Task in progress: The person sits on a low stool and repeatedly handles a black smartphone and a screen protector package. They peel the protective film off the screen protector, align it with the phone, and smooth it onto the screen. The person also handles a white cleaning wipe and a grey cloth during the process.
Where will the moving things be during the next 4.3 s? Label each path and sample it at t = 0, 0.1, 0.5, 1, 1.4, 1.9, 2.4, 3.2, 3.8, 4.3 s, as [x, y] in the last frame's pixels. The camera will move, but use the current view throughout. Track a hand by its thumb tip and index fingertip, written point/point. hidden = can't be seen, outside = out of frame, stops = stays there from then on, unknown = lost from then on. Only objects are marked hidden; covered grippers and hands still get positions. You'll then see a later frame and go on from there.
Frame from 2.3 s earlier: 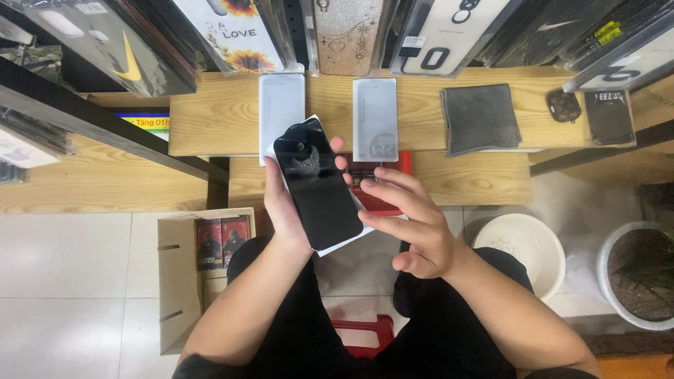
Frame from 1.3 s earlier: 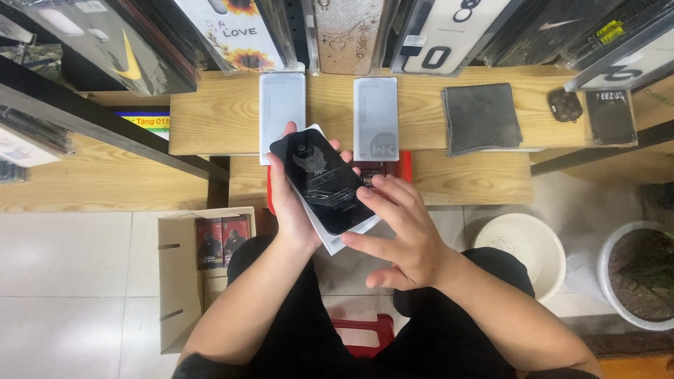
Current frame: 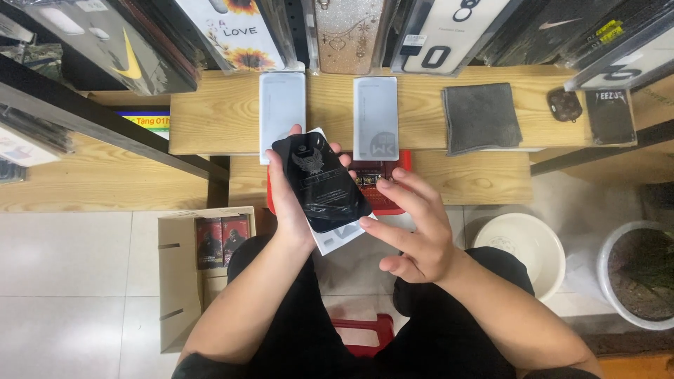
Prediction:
black glass screen protector: [321, 181] [324, 182] [329, 185] [366, 206] [377, 230] [376, 206] [385, 215] [430, 208] [432, 205] [431, 202]
white paper sleeve: [337, 237] [337, 238] [328, 229] [348, 224] [360, 206] [364, 197] [363, 190] [353, 183] stops
left hand: [267, 150]/[304, 126] [271, 150]/[305, 128] [282, 151]/[307, 128] [351, 178]/[359, 136] [389, 216]/[389, 153] [399, 215]/[377, 146] [387, 199]/[373, 144] [361, 189]/[360, 144] stops
right hand: [385, 274]/[360, 224] [380, 277]/[355, 229] [373, 294]/[345, 246] [375, 257]/[351, 217] [390, 238]/[367, 195] [391, 205]/[408, 141] [402, 188]/[397, 140] [479, 165]/[414, 145] [483, 156]/[424, 138] [488, 158]/[427, 135]

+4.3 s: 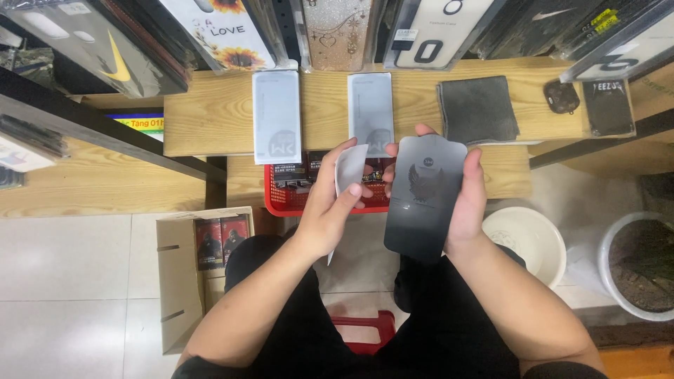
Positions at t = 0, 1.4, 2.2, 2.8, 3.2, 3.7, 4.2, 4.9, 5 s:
black glass screen protector: [424, 198] [389, 193] [382, 177] [337, 178] [335, 183] [326, 175] [331, 184] [336, 192] [336, 193]
white paper sleeve: [349, 177] [363, 191] [359, 189] [340, 249] [342, 255] [341, 250] [341, 255] stops
left hand: [356, 186]/[353, 142] [389, 206]/[377, 153] [369, 190]/[374, 150] [306, 151]/[362, 156] [301, 159]/[363, 160] [278, 156]/[355, 154] [299, 169]/[353, 162] [296, 169]/[358, 162] [295, 175]/[356, 165]
right hand: [480, 151]/[419, 130] [408, 174]/[409, 135] [395, 179]/[402, 134] [384, 183]/[369, 167] [382, 185]/[368, 170] [378, 189]/[365, 174] [375, 194]/[363, 179] [374, 195]/[361, 193] [374, 196]/[363, 194]

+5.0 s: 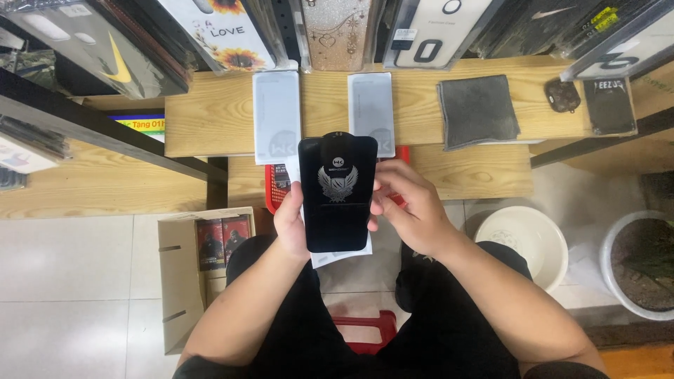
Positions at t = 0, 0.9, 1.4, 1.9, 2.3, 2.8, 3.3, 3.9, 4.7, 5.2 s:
black glass screen protector: [337, 193] [337, 193] [339, 190] [341, 183] [343, 178] [371, 166] [401, 185] [428, 199] [409, 204] [416, 201]
white paper sleeve: [339, 257] [337, 259] [339, 261] [344, 257] [346, 253] [355, 180] [374, 183] [371, 186] [368, 194] [372, 190]
left hand: [296, 175]/[357, 164] [298, 177]/[357, 172] [299, 167]/[359, 167] [314, 156]/[364, 156] [312, 156]/[366, 158] [358, 178]/[369, 150] [367, 188]/[380, 186] [365, 185]/[370, 187] [363, 193]/[369, 187] [363, 197]/[371, 189]
right hand: [375, 196]/[364, 194] [372, 200]/[359, 199] [376, 195]/[362, 195] [374, 194]/[363, 201] [370, 193]/[366, 191] [387, 179]/[401, 135] [416, 164]/[428, 123] [470, 191]/[448, 127] [431, 205]/[426, 141] [445, 193]/[434, 135]

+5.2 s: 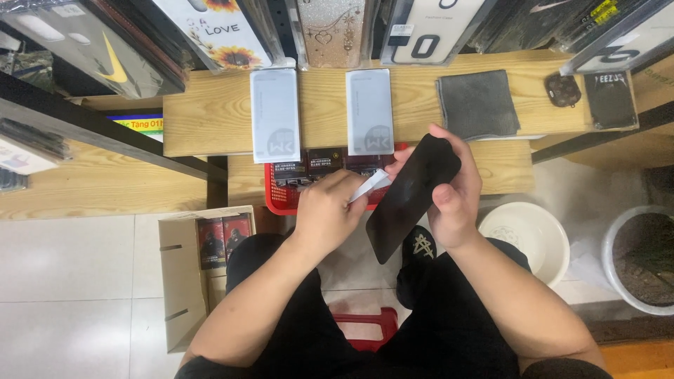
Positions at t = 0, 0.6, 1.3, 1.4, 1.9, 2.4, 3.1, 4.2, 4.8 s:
black glass screen protector: [413, 197] [438, 167] [439, 155] [444, 155] [434, 156] [424, 159] [400, 167] hidden hidden
white paper sleeve: [370, 186] [359, 213] [357, 191] [358, 189] [355, 192] [359, 196] [376, 193] [357, 222] [370, 210]
left hand: [360, 194]/[368, 186] [362, 183]/[372, 174] [365, 183]/[371, 181] [360, 182]/[368, 180] [360, 184]/[368, 183] [366, 189]/[376, 184] [372, 192]/[375, 195] [352, 167]/[366, 178] [383, 190]/[380, 184]
right hand: [441, 189]/[430, 131] [496, 150]/[476, 109] [496, 132]/[486, 115] [505, 134]/[489, 113] [487, 132]/[479, 119] [466, 134]/[482, 120] [403, 161]/[427, 128] [371, 197]/[369, 171] [384, 184]/[388, 157]

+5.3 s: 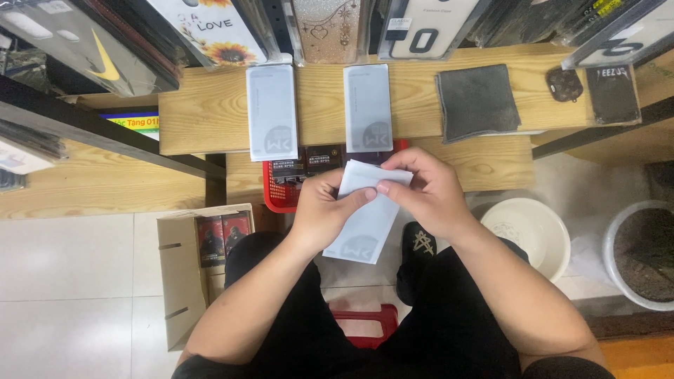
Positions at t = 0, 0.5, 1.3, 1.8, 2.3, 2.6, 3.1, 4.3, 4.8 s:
white paper sleeve: [366, 213] [345, 193] [367, 188] [380, 204] [340, 171] [372, 191] [382, 201] [349, 197] [352, 192]
left hand: [379, 188]/[376, 181] [340, 159]/[339, 164] [359, 173]/[358, 182] [383, 195]/[363, 204] [324, 154]/[333, 168] [360, 174]/[360, 185] [376, 189]/[363, 199] [350, 170]/[351, 182] [303, 144]/[315, 151]
right hand: [382, 185]/[383, 166] [345, 233]/[343, 223] [354, 206]/[349, 212] [418, 159]/[408, 176] [345, 237]/[345, 244] [362, 199]/[350, 200] [411, 159]/[397, 171] [362, 196]/[353, 212] [360, 193]/[367, 221]

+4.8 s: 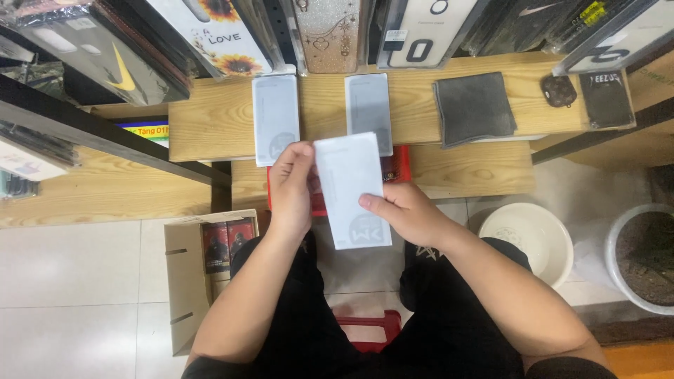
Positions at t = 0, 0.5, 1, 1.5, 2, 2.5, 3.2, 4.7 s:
white paper sleeve: [353, 191] [307, 139] [276, 126] [283, 132] [267, 130] stops
white paper sleeve: [368, 113] [368, 113] [368, 113] [368, 113] [368, 113] [370, 115] [386, 111] [352, 213]
left hand: [306, 148]/[317, 155] [298, 139]/[270, 113] [265, 124]/[256, 106] [297, 115]/[262, 98] [301, 126]/[266, 100] [323, 126]/[295, 98] [371, 153]/[348, 134] [314, 189]/[397, 205]
right hand: [361, 194]/[368, 221] [370, 189]/[368, 192] [361, 226]/[355, 217] [379, 189]/[378, 179] [371, 150]/[391, 156] [383, 148]/[391, 151] [416, 126]/[417, 134] [343, 238]/[349, 251]

